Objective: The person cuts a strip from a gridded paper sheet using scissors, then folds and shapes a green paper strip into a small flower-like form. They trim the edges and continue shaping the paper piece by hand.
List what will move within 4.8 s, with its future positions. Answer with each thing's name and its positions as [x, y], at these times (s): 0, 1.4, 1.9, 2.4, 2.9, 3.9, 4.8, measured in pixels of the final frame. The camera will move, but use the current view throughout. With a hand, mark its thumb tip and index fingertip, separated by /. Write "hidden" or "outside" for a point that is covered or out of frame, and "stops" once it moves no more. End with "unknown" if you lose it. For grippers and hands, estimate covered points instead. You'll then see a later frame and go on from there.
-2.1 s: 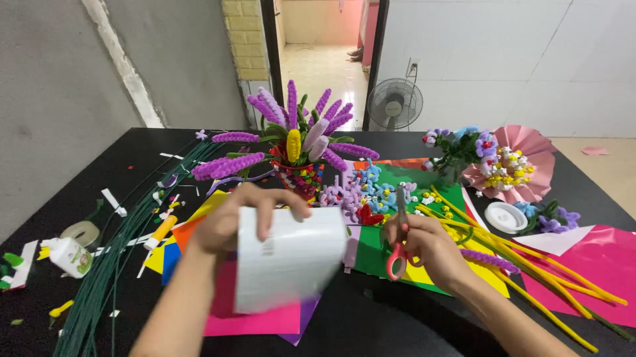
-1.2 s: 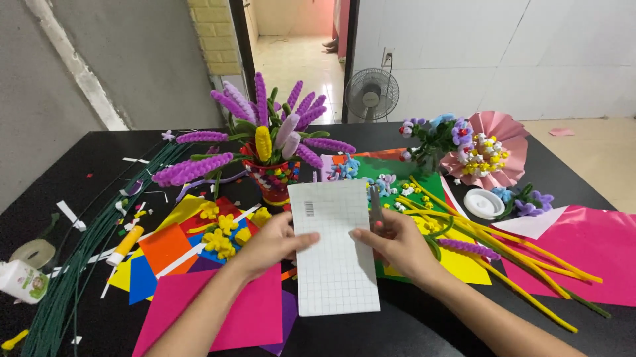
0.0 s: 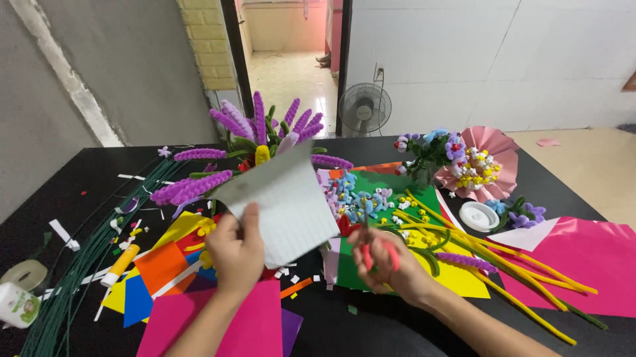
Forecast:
red-handled scissors: [369, 243] [354, 271] [353, 272] [352, 272] [351, 271] stops
left hand: [257, 209]/[260, 230] [264, 211]/[257, 245] [264, 211]/[250, 250] [266, 212]/[250, 250] [263, 210]/[254, 244] [262, 210]/[246, 248] [261, 210]/[254, 242]
right hand: [374, 238]/[348, 249] [342, 294]/[328, 273] [343, 297]/[326, 272] [341, 299]/[328, 276] [335, 297]/[335, 286] stops

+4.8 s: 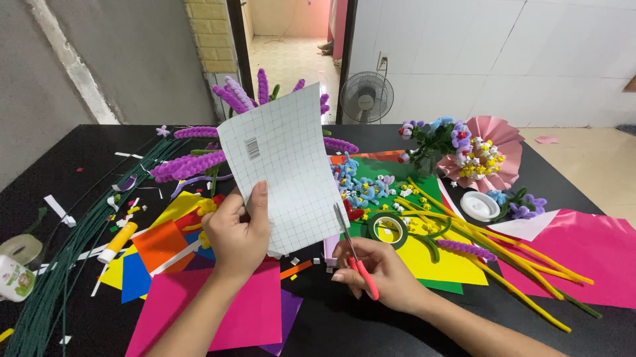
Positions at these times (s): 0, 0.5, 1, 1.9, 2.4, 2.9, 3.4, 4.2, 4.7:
white gridded paper sheet: [285, 173] [295, 177] [295, 177] [294, 176] [299, 180] [302, 182] [305, 184] [310, 189] [312, 190]
left hand: [263, 189]/[255, 222] [271, 193]/[261, 224] [272, 194]/[257, 227] [270, 193]/[255, 229] [275, 195]/[261, 227] [278, 198]/[263, 231] [280, 199]/[265, 232] [287, 205]/[269, 233] [287, 204]/[266, 237]
right hand: [333, 276]/[335, 264] [339, 277]/[333, 260] [337, 277]/[342, 268] [333, 273]/[333, 263] [334, 278]/[345, 269] [335, 271]/[351, 272] [337, 274]/[347, 269] [336, 268]/[355, 273] [340, 271]/[347, 267]

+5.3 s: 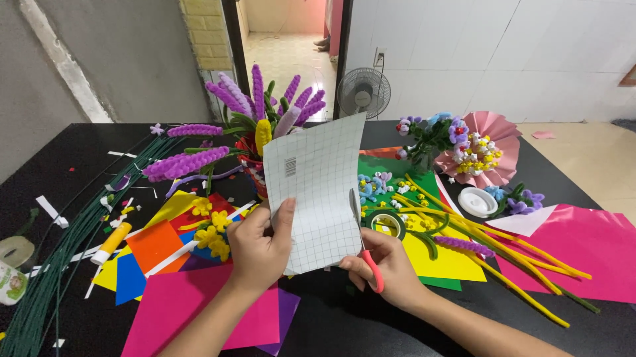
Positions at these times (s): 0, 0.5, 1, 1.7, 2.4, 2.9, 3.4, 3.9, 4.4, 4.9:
white gridded paper sheet: [317, 194] [315, 194] [319, 198] [324, 204] [323, 203] [331, 211] [339, 218] stops
red-handled scissors: [363, 243] [362, 242] [366, 241] [369, 239] [367, 238] [374, 240] [381, 238] stops
left hand: [293, 208]/[277, 235] [291, 206]/[271, 237] [296, 208]/[278, 240] [302, 213]/[281, 244] [301, 212]/[280, 244] [308, 217]/[284, 249] [314, 223]/[292, 253] stops
right hand: [339, 260]/[338, 254] [337, 262]/[352, 265] [345, 261]/[348, 258] [345, 255]/[344, 244] [343, 255]/[342, 243] [353, 261]/[348, 234] [359, 252]/[356, 234] [357, 251]/[355, 233] stops

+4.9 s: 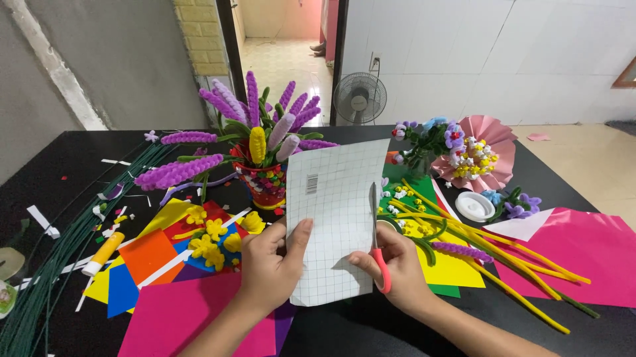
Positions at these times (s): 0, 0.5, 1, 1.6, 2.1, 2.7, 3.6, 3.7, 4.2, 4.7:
white gridded paper sheet: [332, 223] [310, 234] [308, 236] [319, 244] [318, 245] [318, 245] [325, 258] stops
red-handled scissors: [376, 241] [360, 256] [358, 257] [366, 253] [365, 253] [364, 253] [370, 248] stops
left hand: [310, 228]/[288, 259] [272, 210]/[281, 193] [278, 203]/[254, 243] [296, 214]/[260, 255] [294, 214]/[262, 256] [292, 213]/[264, 254] [305, 219]/[281, 254] stops
right hand: [351, 257]/[350, 235] [335, 282]/[350, 272] [334, 284]/[336, 265] [342, 279]/[354, 267] [339, 275]/[361, 270] [337, 275]/[355, 268] [346, 267]/[350, 254] [345, 265]/[345, 247] [343, 261]/[340, 243] [344, 263]/[340, 240]

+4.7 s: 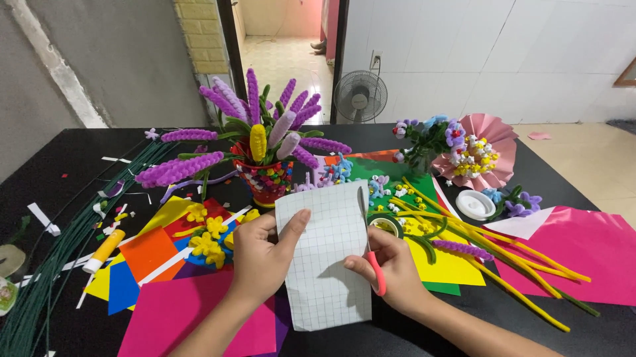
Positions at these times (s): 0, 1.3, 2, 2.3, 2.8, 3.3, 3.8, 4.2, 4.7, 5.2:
white gridded paper sheet: [325, 255] [297, 260] [289, 296] [287, 306] [282, 311] stops
red-handled scissors: [369, 245] [374, 249] [326, 275] [324, 278] stops
green paper strip with white backing: hidden [334, 231] [334, 231] [334, 231] [334, 231] [324, 226] [323, 225] [332, 233] [331, 250] [329, 238]
left hand: [307, 216]/[284, 249] [290, 206]/[279, 233] [285, 237]/[268, 221] [282, 247]/[260, 224] [310, 244]/[305, 237] [318, 250]/[313, 239] [326, 248]/[319, 246] [320, 229]/[318, 217] [340, 247]/[347, 217] [310, 227]/[318, 219]
right hand: [345, 261]/[341, 238] [350, 247]/[365, 226] [346, 283]/[333, 272] [348, 288]/[317, 274] [343, 250]/[342, 219] [344, 256]/[341, 225] [349, 249]/[344, 215] [363, 234]/[351, 210] [353, 245]/[345, 238] [367, 225]/[361, 219]

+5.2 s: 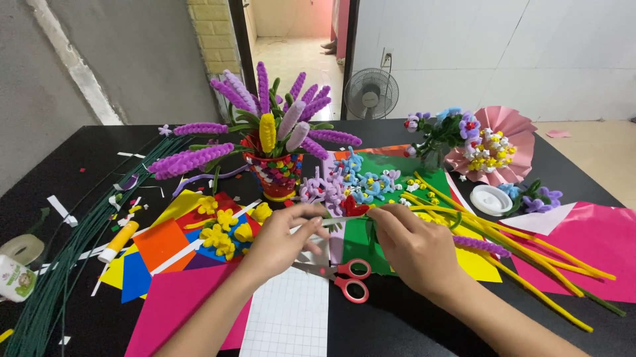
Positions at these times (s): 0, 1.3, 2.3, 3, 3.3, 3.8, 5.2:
green paper strip with white backing: [340, 220] [351, 223] [365, 258] [355, 244] [354, 244] [352, 241] [362, 236]
left hand: [320, 220]/[328, 213] [337, 230]/[339, 230] [356, 253]/[364, 245] [349, 238]/[353, 232] [351, 245]/[357, 211] [351, 242]/[354, 231] [357, 243]/[353, 234]
right hand: [378, 219]/[372, 212] [369, 227]/[368, 222] [355, 244]/[364, 248] [351, 245]/[353, 253] [357, 244]/[360, 255] [351, 249]/[347, 229] [360, 235]/[356, 248]

